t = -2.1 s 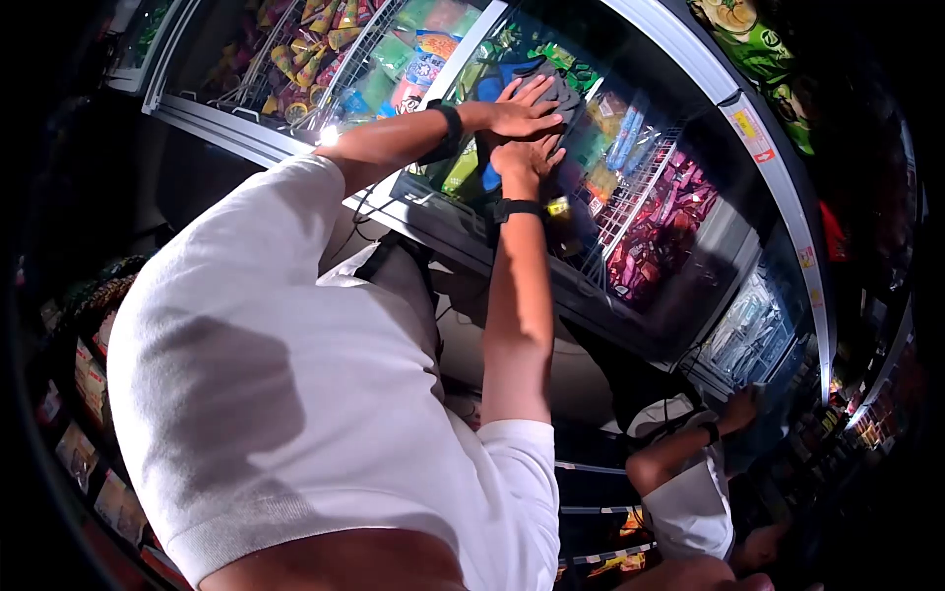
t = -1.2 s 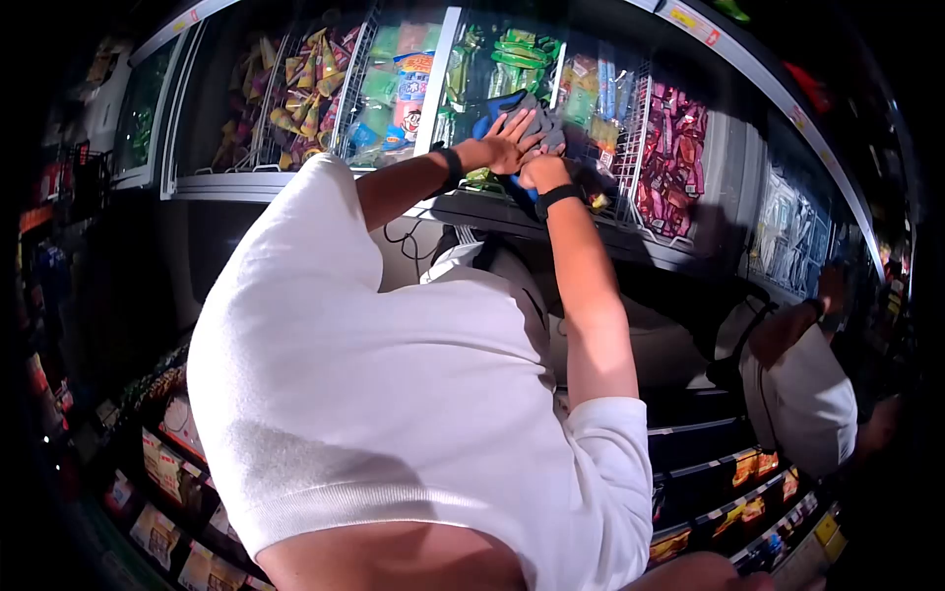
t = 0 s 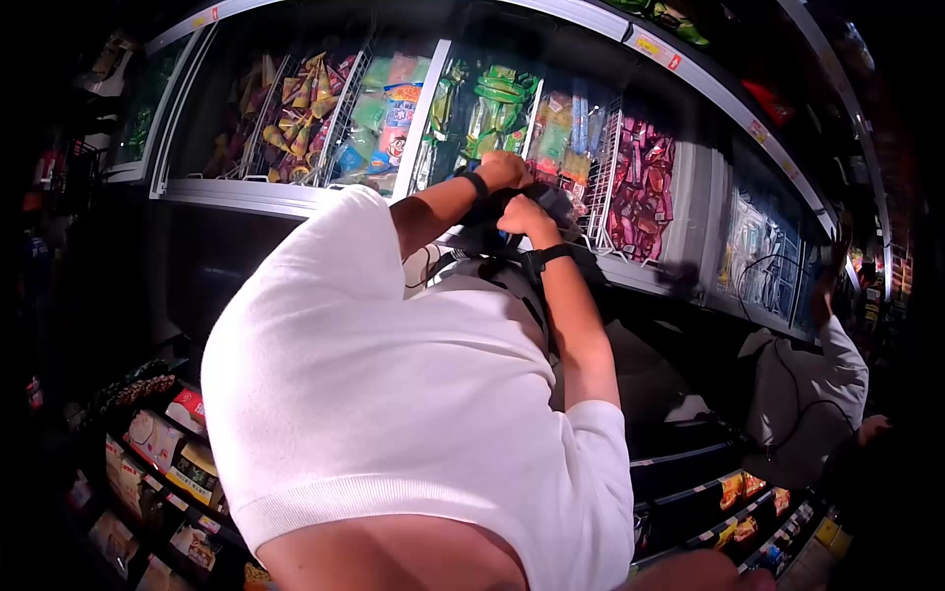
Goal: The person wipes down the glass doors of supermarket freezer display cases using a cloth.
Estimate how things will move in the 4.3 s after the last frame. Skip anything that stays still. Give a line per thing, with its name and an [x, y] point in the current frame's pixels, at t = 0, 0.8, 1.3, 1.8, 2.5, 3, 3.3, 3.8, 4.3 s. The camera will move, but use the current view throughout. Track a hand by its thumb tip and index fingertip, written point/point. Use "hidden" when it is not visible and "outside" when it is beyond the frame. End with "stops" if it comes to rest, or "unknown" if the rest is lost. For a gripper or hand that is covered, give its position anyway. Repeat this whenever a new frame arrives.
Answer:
gray and blue cleaning cloth: [529, 199] [556, 226] [607, 245] [604, 264] [667, 269] [692, 267] [692, 266] [618, 237] [652, 235]
left hand: [526, 180]/[514, 174] [547, 251]/[575, 243] [582, 289]/[628, 265] [583, 299]/[617, 272] [654, 305]/[674, 277] [692, 304]/[700, 277] [688, 289]/[700, 279] [610, 275]/[615, 237] [644, 268]/[639, 238]
right hand: [493, 223]/[505, 211] [547, 243]/[559, 249] [603, 279]/[611, 273] [605, 300]/[616, 273] [669, 301]/[679, 289] [699, 311]/[706, 293] [692, 291]/[694, 284] [636, 254]/[637, 257] [660, 240]/[663, 246]

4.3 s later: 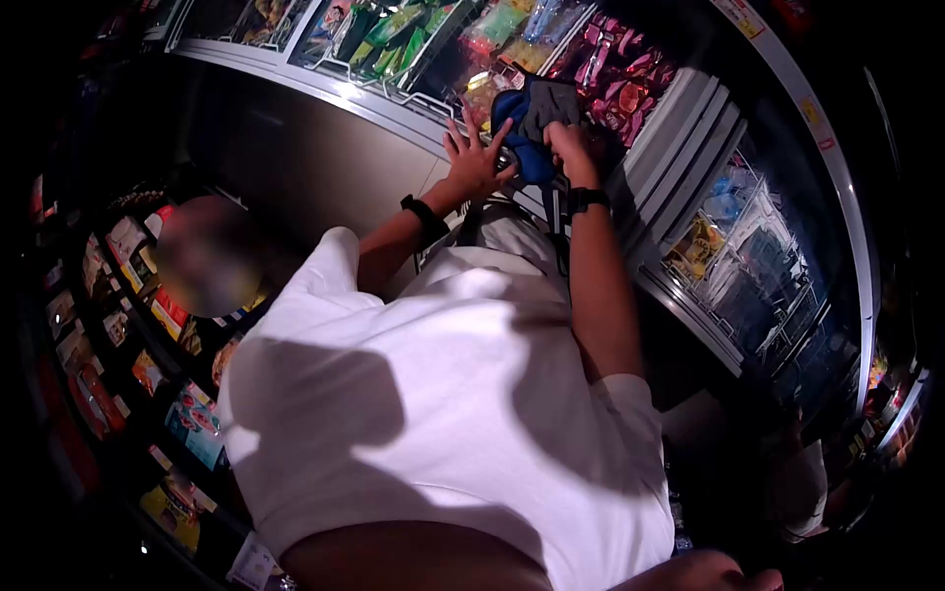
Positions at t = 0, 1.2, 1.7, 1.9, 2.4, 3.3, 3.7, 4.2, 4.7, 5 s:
gray and blue cleaning cloth: [534, 124] [555, 157] [650, 232] [645, 216] [667, 184] [629, 137] [627, 136] [488, 128] [480, 108] [455, 105]
left hand: [516, 168]/[511, 121] [543, 172]/[560, 135] [637, 220]/[652, 193] [616, 200]/[631, 186] [646, 174]/[649, 139] [643, 119]/[649, 114] [641, 120]/[646, 118] [481, 127]/[508, 109] [475, 107]/[506, 69] [481, 141]/[511, 121]
right hand: [548, 136]/[551, 146] [554, 207]/[562, 176] [646, 267]/[668, 241] [619, 256]/[644, 234] [641, 198]/[650, 189] [648, 135]/[645, 131] [643, 134]/[654, 141] [505, 115]/[512, 120] [474, 106]/[497, 90] [486, 145]/[509, 135]

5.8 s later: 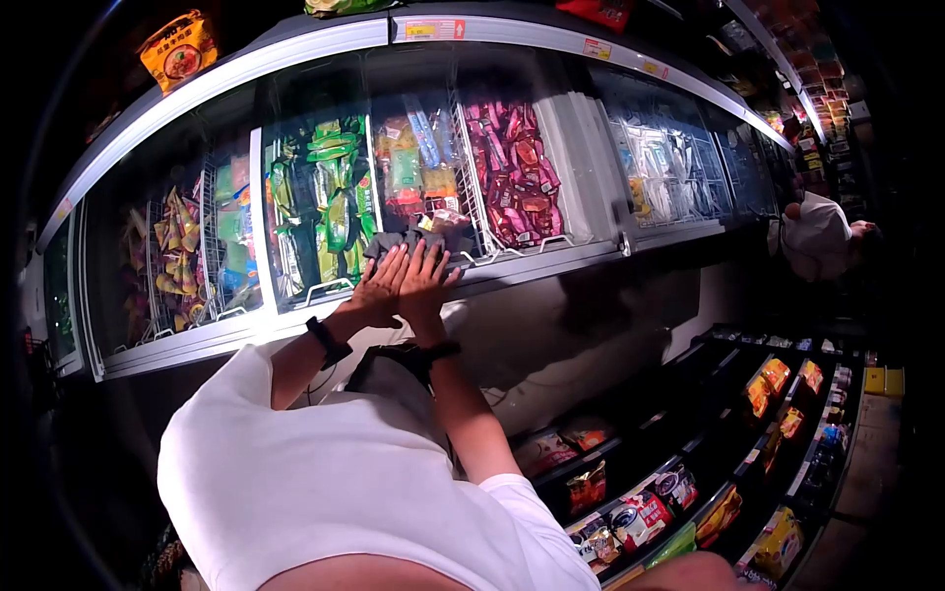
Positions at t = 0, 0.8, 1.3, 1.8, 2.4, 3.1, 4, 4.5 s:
gray and blue cleaning cloth: [405, 251] [454, 152] [582, 205] [491, 245] [605, 223] [575, 223] [530, 164] [494, 235]
left hand: [400, 326]/[405, 259] [471, 195]/[458, 148] [595, 239]/[598, 202] [490, 260]/[487, 237] [608, 247]/[613, 245] [571, 248]/[574, 245] [536, 173]/[522, 167] [490, 240]/[479, 249]
right hand: [405, 269]/[425, 242] [464, 168]/[469, 139] [591, 225]/[592, 223] [491, 243]/[486, 236] [608, 248]/[618, 229] [569, 255]/[585, 225] [544, 213]/[549, 186] [515, 249]/[511, 218]

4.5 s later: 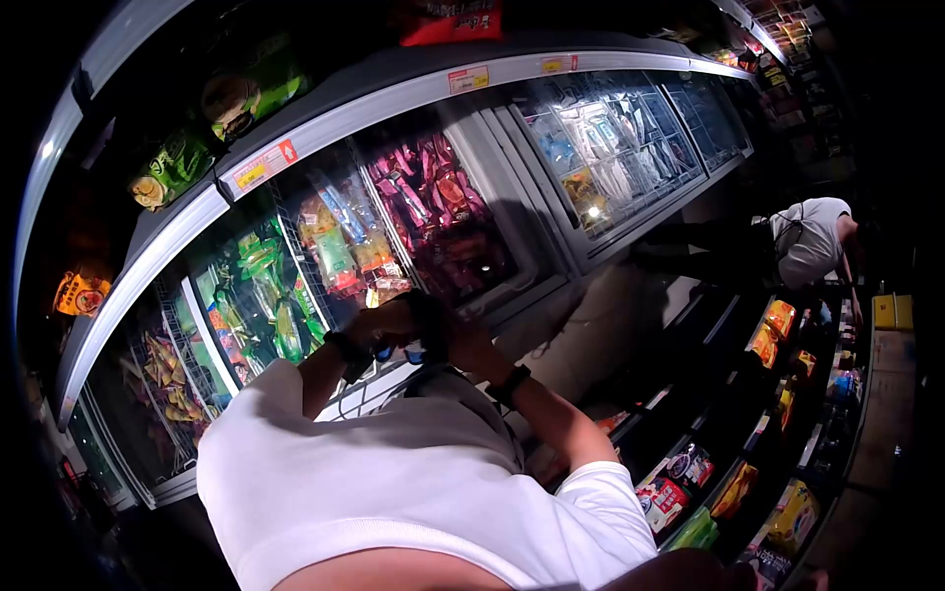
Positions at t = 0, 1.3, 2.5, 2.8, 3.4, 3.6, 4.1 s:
gray and blue cleaning cloth: [421, 325] [508, 303] [368, 322] [327, 277] [497, 214] [525, 251] [479, 315]
left hand: [422, 326]/[414, 337] [500, 321]/[482, 288] [343, 337]/[324, 329] [294, 292]/[279, 279] [499, 218]/[506, 192] [521, 261]/[536, 239] [466, 361]/[463, 332]
right hand: [443, 337]/[429, 310] [527, 313]/[525, 304] [427, 326]/[396, 319] [375, 298]/[354, 278] [488, 290]/[504, 260] [490, 322]/[515, 294] [473, 345]/[494, 329]

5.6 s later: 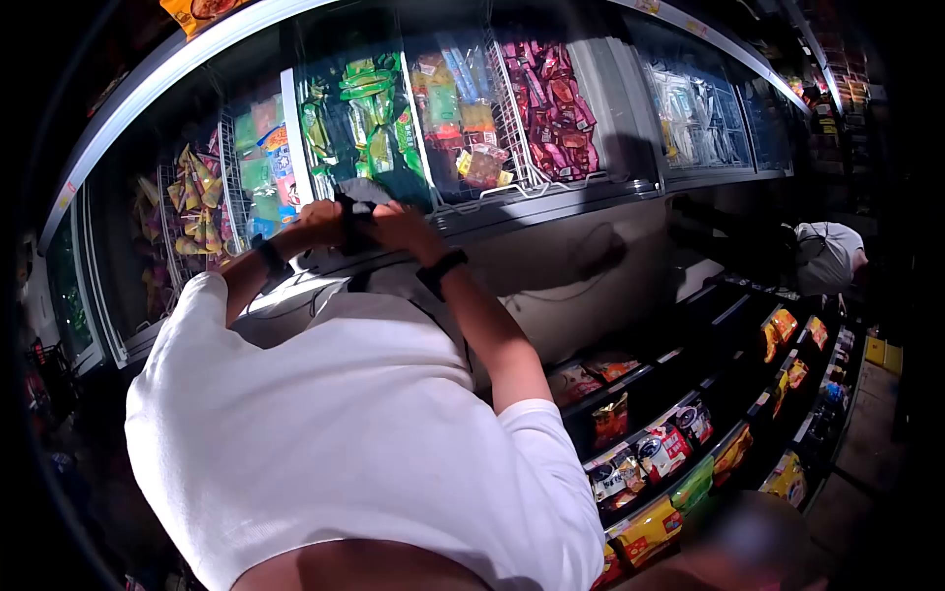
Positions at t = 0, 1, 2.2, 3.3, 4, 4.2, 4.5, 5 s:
gray and blue cleaning cloth: [362, 211] [493, 175] [309, 231] [523, 187] [611, 146] [635, 167] [687, 178] [714, 164]
left hand: [337, 245]/[338, 228] [502, 205]/[516, 185] [323, 245]/[292, 222] [527, 201]/[518, 188] [602, 154]/[596, 144] [632, 172]/[623, 164] [683, 185]/[681, 164] [710, 168]/[723, 156]
right hand: [361, 228]/[372, 225] [498, 216]/[506, 204] [387, 239]/[352, 212] [529, 209]/[528, 182] [622, 144]/[621, 128] [649, 162]/[644, 148] [697, 172]/[694, 169] [722, 171]/[721, 169]

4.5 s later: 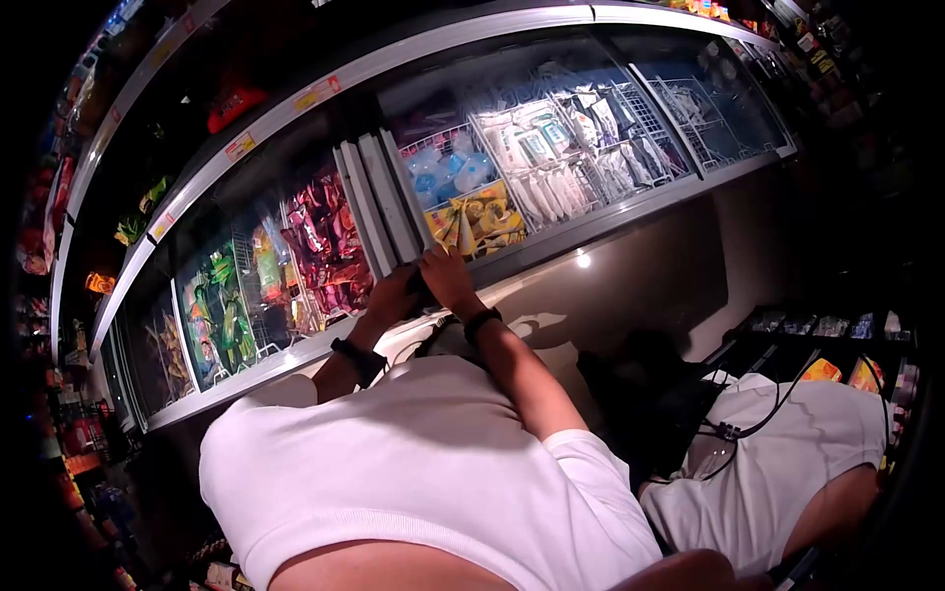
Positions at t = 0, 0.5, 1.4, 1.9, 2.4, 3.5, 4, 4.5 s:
gray and blue cleaning cloth: [418, 284] [529, 222] [644, 164] [706, 155] [748, 134] [767, 120] [782, 136] [784, 139]
left hand: [419, 294]/[414, 266] [529, 230]/[547, 200] [654, 187]/[650, 165] [716, 178]/[715, 152] [749, 158]/[752, 135] [774, 141]/[769, 119] [830, 90]/[827, 87] [871, 107]/[872, 104]
right hand: [427, 271]/[426, 266] [557, 224]/[556, 220] [664, 172]/[663, 166] [727, 169]/[723, 157] [762, 156]/[763, 145] [779, 135]/[777, 130] stops

